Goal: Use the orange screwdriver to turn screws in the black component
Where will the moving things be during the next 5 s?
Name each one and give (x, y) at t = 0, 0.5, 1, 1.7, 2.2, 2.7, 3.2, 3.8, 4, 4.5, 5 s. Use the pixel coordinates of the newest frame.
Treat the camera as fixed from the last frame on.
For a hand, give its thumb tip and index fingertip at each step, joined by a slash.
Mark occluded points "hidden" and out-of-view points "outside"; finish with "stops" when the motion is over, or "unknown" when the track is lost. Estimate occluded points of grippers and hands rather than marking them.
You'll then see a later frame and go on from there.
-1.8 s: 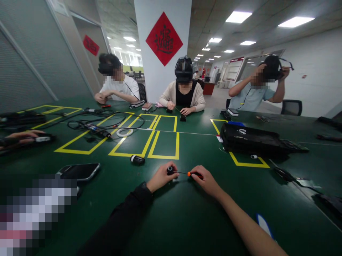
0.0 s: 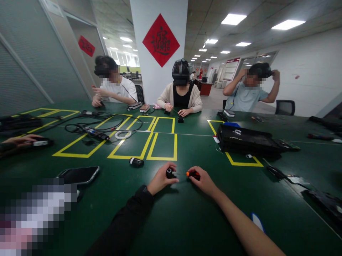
left hand: (179, 180)/(177, 168) (177, 174)/(175, 173) (177, 174)/(175, 172) (175, 171)/(174, 169) (175, 173)/(173, 169) stops
right hand: (191, 178)/(189, 173) (193, 173)/(189, 175) (191, 178)/(188, 175) (194, 174)/(190, 173) (188, 182)/(187, 180) (190, 178)/(190, 175) stops

